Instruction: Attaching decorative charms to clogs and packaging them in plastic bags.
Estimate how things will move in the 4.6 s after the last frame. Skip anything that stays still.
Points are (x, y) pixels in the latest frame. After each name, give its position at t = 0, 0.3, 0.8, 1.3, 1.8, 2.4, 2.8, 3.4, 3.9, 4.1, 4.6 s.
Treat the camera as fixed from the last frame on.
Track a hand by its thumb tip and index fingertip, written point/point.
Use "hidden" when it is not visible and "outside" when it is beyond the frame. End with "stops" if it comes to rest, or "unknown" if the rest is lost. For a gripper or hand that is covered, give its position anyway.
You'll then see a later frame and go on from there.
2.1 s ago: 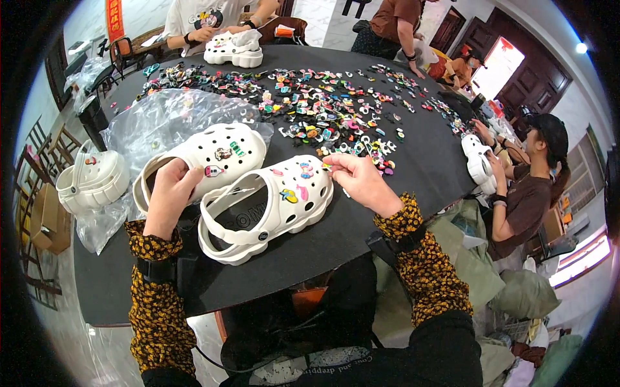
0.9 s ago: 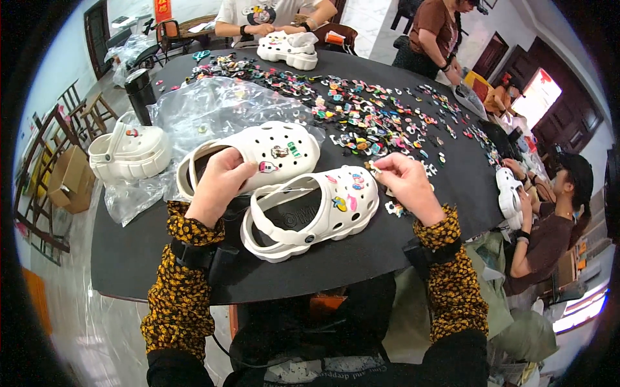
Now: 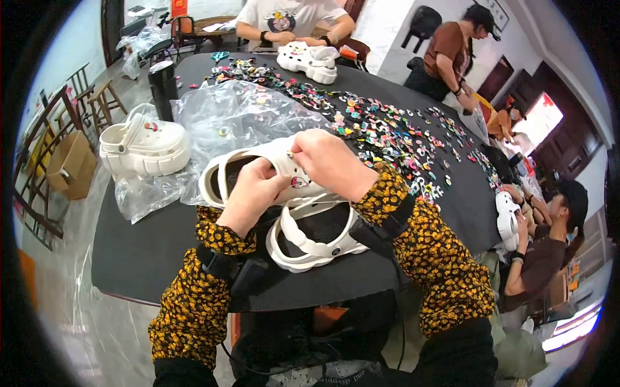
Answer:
left hand: (289, 177)/(291, 171) (273, 177)/(276, 169) (278, 176)/(277, 177) (287, 177)/(290, 169) (290, 178)/(294, 167) (290, 176)/(294, 167) (288, 179)/(291, 173) (288, 177)/(291, 171) (289, 176)/(292, 166) (283, 172)/(277, 166) (244, 147)/(242, 132)
right hand: (299, 155)/(299, 151) (284, 161)/(284, 153) (285, 156)/(287, 148) (297, 156)/(301, 151) (299, 159)/(304, 152) (310, 164)/(299, 159) (311, 167)/(296, 161) (312, 167)/(296, 162) (366, 174)/(354, 166) (367, 186)/(357, 174) (314, 204)/(286, 176)

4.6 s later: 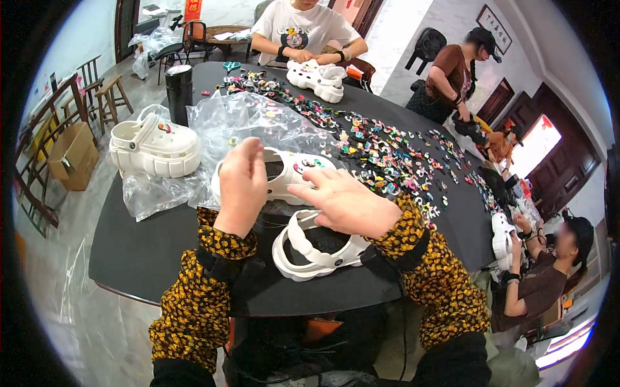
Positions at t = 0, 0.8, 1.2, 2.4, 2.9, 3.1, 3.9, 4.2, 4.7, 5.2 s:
white clog with green lettering charm: (281, 176) (278, 162) (304, 143) (456, 178) stops
white clog with pink charms: (329, 242) (296, 222) (328, 215) (457, 207) stops
large green woven sack: (482, 315) (482, 315) (482, 315) (482, 315) (482, 315) (482, 315) (482, 315) (477, 322) (469, 322) (464, 318)
left hand: (259, 157)/(258, 142) (222, 145)/(226, 146) (210, 139)/(218, 138) (250, 173)/(250, 180) (238, 166)/(235, 173) (233, 162)/(231, 170) stops
right hand: (320, 216)/(296, 188) (281, 188)/(278, 180) (324, 179)/(327, 175) (466, 230)/(466, 225) (456, 317)/(465, 312) (456, 320)/(470, 312) (458, 312)/(466, 307) (449, 316)/(454, 313) (402, 343)/(403, 338) (442, 317)/(450, 309)

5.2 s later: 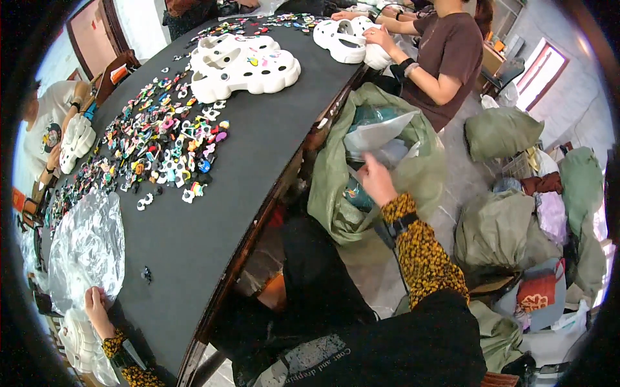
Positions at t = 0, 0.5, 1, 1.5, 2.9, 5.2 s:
frosted plastic zip bag: (378, 129) (381, 135) (386, 139) (424, 165) (107, 257) (144, 209)
pair of teal clogs: (373, 117) (375, 127) (380, 134) (414, 162) (130, 233) (138, 216)
left hand: (93, 286)/(98, 289) (96, 286)/(102, 291) (98, 284)/(103, 288) (104, 282)/(108, 283) (101, 275)/(105, 276) (117, 279)/(116, 275)
right hand: (362, 171)/(363, 155) (361, 144)/(370, 145) (419, 120)/(418, 131) (495, 77)/(487, 76) (195, 151)/(191, 150) (230, 189)/(227, 185)

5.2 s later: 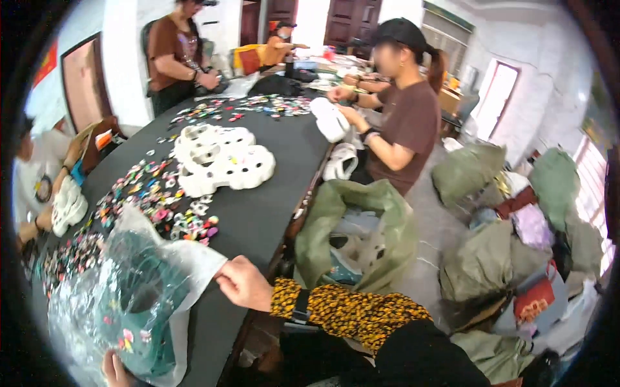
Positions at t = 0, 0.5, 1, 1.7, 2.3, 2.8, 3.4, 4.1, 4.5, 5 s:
frosted plastic zip bag: (150, 295) (152, 296) (148, 302) (134, 326) (147, 334) (149, 335) (150, 340) (158, 340) stops
pair of teal clogs: (143, 300) (142, 303) (142, 309) (128, 329) (139, 334) (141, 335) (143, 339) (147, 340) (144, 343) (144, 345)
left hand: (120, 351)/(117, 347) (123, 357)/(130, 362) (124, 352)/(134, 360) (98, 353)/(106, 357) outside/(132, 386) (226, 377)/(221, 367) outside/(222, 385) outside outside outside
right hand: (223, 278)/(220, 275) (226, 270)/(226, 266) (234, 247)/(229, 244) (207, 286)/(194, 270) (222, 363)/(214, 360) (199, 314)/(204, 322) (194, 318)/(204, 328) (190, 245)/(198, 252) (193, 270)/(201, 279) (218, 338)/(210, 332)

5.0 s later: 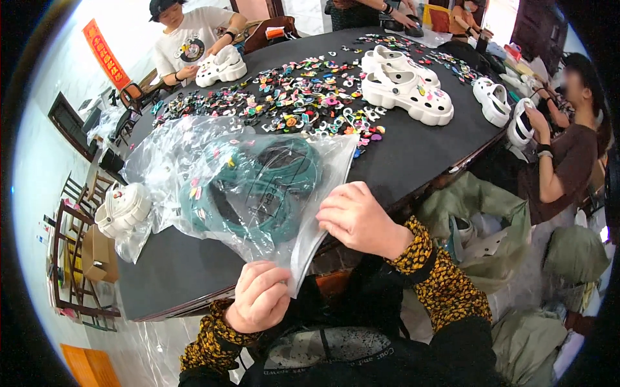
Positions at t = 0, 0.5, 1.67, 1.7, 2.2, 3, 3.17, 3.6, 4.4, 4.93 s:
frosted plastic zip bag: (266, 196) (227, 200) (244, 203) (243, 202) (221, 195) (225, 167) (226, 162) (198, 146) (184, 188) (181, 216)
pair of teal clogs: (252, 189) (234, 193) (243, 191) (241, 191) (245, 186) (309, 181) (319, 170) (369, 150) (338, 161) (329, 164)
left hand: (280, 286)/(284, 285) (292, 289)/(290, 282) (192, 215)/(185, 203) (190, 215)/(184, 203) (171, 171)/(188, 172) (133, 142)/(143, 144) (132, 141)/(141, 144) (114, 123)/(120, 131) (212, 226)/(212, 196) (136, 199)/(141, 185)
right hand: (326, 225)/(324, 215) (294, 212)/(282, 167) (272, 183)/(270, 170) (273, 184)/(269, 172) (311, 187)/(291, 171) (355, 190)/(351, 171) (365, 179)/(367, 165) (409, 164)/(409, 148) (384, 162)/(383, 146) (366, 149)/(368, 133)

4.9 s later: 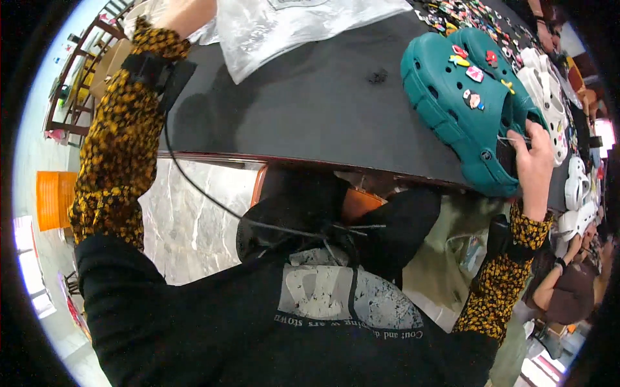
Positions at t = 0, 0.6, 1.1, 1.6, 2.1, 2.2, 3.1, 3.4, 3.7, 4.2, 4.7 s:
pair of teal clogs: (472, 106) (473, 106) (471, 108) (472, 106) (484, 109) (491, 106) (517, 103) (513, 112) (512, 115) (498, 113) (481, 107)
left hand: outside (303, 137)/(321, 123) (303, 219)/(314, 206) (264, 190)/(261, 199) (280, 195)/(288, 196) (283, 201)/(290, 197) (280, 221)/(287, 204) (279, 222)/(286, 206) (277, 222)/(285, 207) (269, 219)/(275, 205) (253, 213)/(258, 196)
right hand: (515, 132)/(525, 121) (516, 131)/(526, 122) (514, 130)/(525, 119) (514, 130)/(524, 119) (523, 135)/(535, 128) (523, 133)/(535, 126) (542, 138)/(551, 127) (539, 147)/(551, 135) (537, 150)/(549, 139) (527, 147)/(541, 139) (506, 141)/(518, 133)

